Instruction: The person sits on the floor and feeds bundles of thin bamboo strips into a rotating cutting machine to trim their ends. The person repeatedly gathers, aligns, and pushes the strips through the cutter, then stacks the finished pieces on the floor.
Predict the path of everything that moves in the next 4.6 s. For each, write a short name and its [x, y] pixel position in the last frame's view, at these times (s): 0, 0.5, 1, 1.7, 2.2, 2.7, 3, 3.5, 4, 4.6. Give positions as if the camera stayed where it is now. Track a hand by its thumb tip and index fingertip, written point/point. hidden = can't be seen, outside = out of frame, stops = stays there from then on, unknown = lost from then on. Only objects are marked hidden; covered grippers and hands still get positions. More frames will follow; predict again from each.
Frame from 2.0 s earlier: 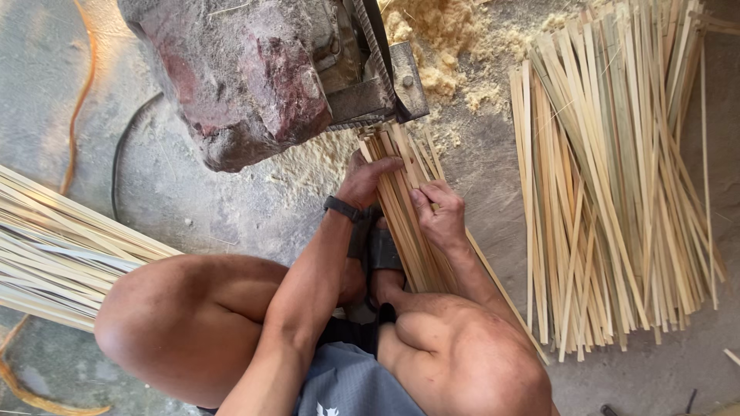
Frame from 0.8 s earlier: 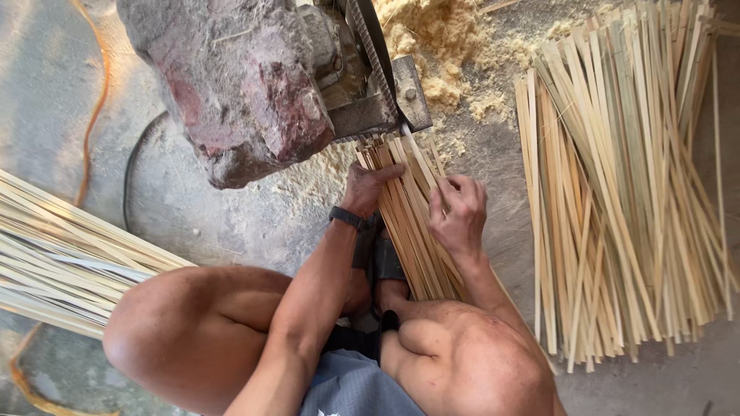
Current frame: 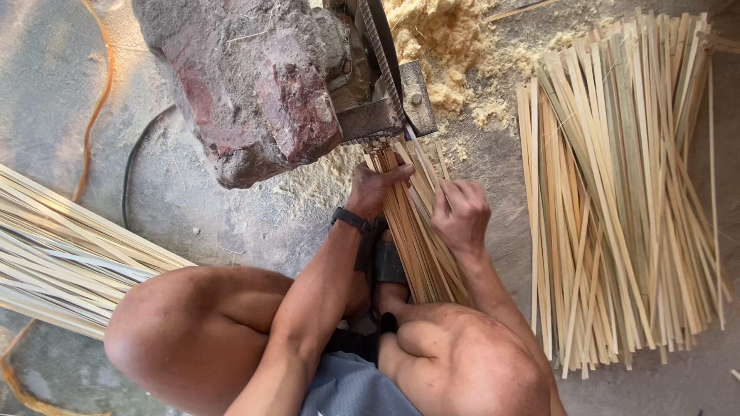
single thin bamboo strip: [439, 192] [424, 171] [430, 208] [427, 184] [435, 201] [429, 180] [432, 194] [439, 197] [433, 184] [430, 215]
left hand: [410, 168]/[405, 163] [408, 175]/[404, 171] [405, 172]/[407, 160] [405, 172]/[401, 165] [400, 168]/[405, 164] [405, 165]/[402, 158] [406, 166]/[409, 161] [407, 173]/[404, 161] [393, 170]/[395, 160] [411, 171]/[407, 161]
right hand: [437, 187]/[441, 181] [419, 159]/[417, 169] [431, 202]/[425, 199] [425, 174]/[422, 178] [433, 206]/[433, 195] [427, 174]/[424, 171] [428, 190]/[428, 186] [433, 195]/[444, 184] [428, 179]/[429, 173] [429, 219]/[435, 206]

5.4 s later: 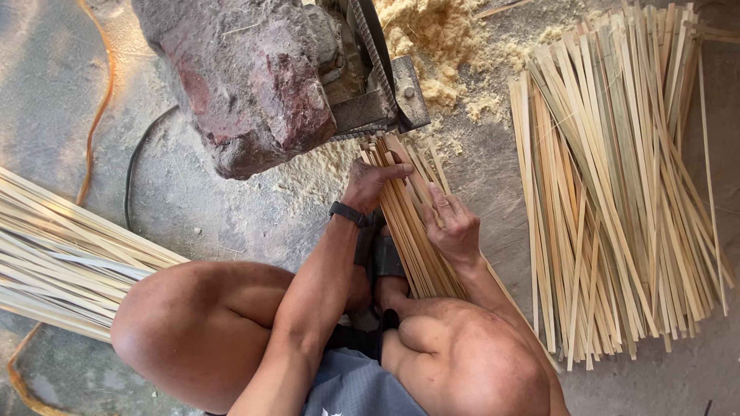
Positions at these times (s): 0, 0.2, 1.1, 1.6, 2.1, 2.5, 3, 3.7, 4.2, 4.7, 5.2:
single thin bamboo strip: [425, 194] [429, 176] [415, 159] [428, 194] [413, 155] [422, 199] [419, 167] [430, 181] [436, 186] [415, 160] [427, 191]
left hand: [406, 166]/[403, 157] [400, 171]/[401, 158] [398, 170]/[399, 163] [405, 165]/[400, 160] [396, 164]/[394, 158] [405, 161]/[402, 153] [403, 169]/[401, 157] [392, 165]/[397, 158] [401, 165]/[387, 158] [401, 166]/[401, 160] [403, 162]/[404, 152]
right hand: [429, 202]/[435, 181] [429, 177]/[429, 162] [409, 151]/[412, 143] [425, 198]/[426, 187] [405, 142]/[404, 145] [418, 201]/[422, 191] [416, 165]/[419, 156] [428, 180]/[424, 171] [431, 174]/[432, 171] [411, 154]/[412, 145] [424, 189]/[423, 177]

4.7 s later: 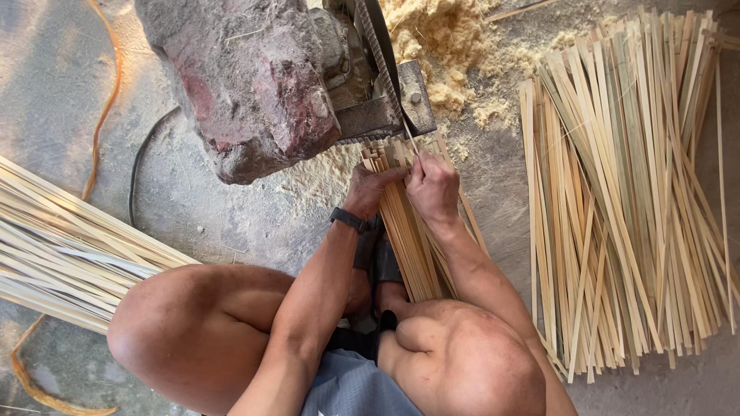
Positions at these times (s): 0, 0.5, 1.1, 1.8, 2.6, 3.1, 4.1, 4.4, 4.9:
single thin bamboo strip: [420, 164] [431, 196] [433, 207] [432, 204] [432, 207] [418, 163] [427, 203] [422, 160] [428, 192]
right hand: [415, 157]/[417, 149] [427, 194]/[427, 182] [425, 207]/[442, 195] [424, 197]/[431, 187] [429, 207]/[437, 197] [412, 157]/[414, 150] [427, 203]/[431, 191] [417, 157]/[418, 154] [425, 189]/[424, 186]

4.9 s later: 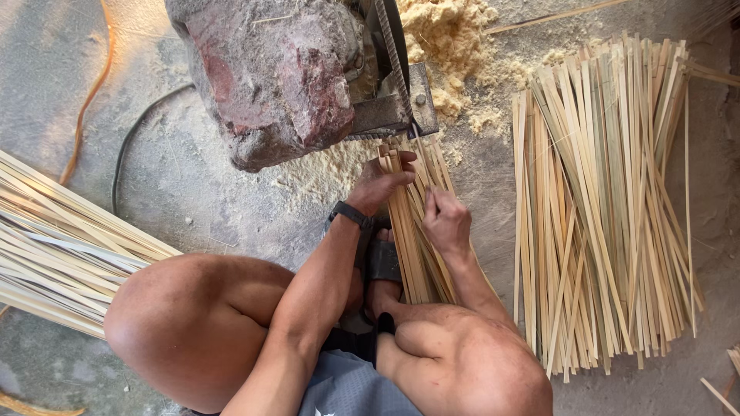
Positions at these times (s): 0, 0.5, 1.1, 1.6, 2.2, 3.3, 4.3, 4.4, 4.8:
single thin bamboo strip: [430, 194] [437, 193] [429, 215] [425, 211] [421, 161] [446, 203] [433, 188] [428, 180] [421, 157]
left hand: [413, 175]/[413, 157] [409, 179]/[411, 164] [415, 179]/[413, 171] [416, 170]/[413, 168] [409, 179]/[407, 175] [415, 167]/[410, 162] stops
right hand: [428, 191]/[426, 189] [432, 191]/[436, 186] [423, 211]/[428, 208] [418, 212]/[431, 193] [416, 152]/[416, 152] [441, 203]/[446, 191] [431, 189]/[434, 176] [430, 177]/[433, 163] [420, 153]/[423, 144]

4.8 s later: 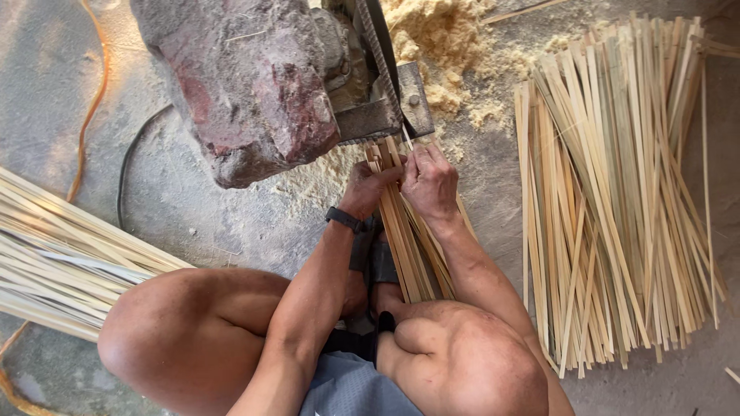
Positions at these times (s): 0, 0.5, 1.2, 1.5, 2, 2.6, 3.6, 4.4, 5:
single thin bamboo strip: [415, 159] [423, 177] [419, 211] [417, 207] [415, 159] [424, 178] [418, 164] [418, 169] [434, 196]
left hand: [400, 170]/[403, 163] [405, 178]/[408, 160] [411, 178]/[409, 166] [406, 172]/[406, 167] [404, 167]/[406, 167] [407, 180]/[408, 164] [404, 181]/[401, 176] [408, 180]/[406, 176] [404, 191]/[410, 179]
right hand: [413, 156]/[416, 147] [422, 176]/[424, 164] [417, 214]/[419, 202] [420, 206]/[422, 201] [409, 152]/[413, 144] [421, 176]/[423, 165] [414, 159]/[414, 154] [414, 167]/[415, 156] [429, 196]/[431, 188]

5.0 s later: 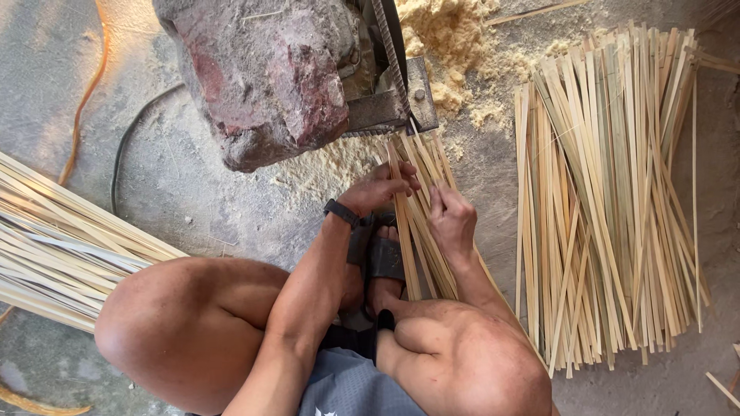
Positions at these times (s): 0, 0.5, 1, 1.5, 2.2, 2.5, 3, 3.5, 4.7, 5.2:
single thin bamboo strip: [436, 191] [437, 185] [422, 160] [425, 211] [429, 171] [418, 157] [436, 203] [419, 159] [434, 183] [440, 195]
left hand: [406, 184]/[413, 173] [415, 171]/[415, 171] [412, 185]/[413, 175] [416, 175]/[415, 166] [403, 160]/[402, 162] [405, 155]/[408, 154] [416, 163]/[416, 159] [409, 160]/[409, 158] [413, 179]/[419, 160] [410, 171]/[408, 165]
right hand: [431, 190]/[433, 183] [436, 178]/[437, 175] [420, 156]/[421, 144] [424, 210]/[425, 203] [423, 166]/[424, 155] [415, 154]/[419, 146] [434, 203]/[435, 191] [413, 154]/[416, 149] [431, 183]/[431, 179] [434, 194]/[441, 183]

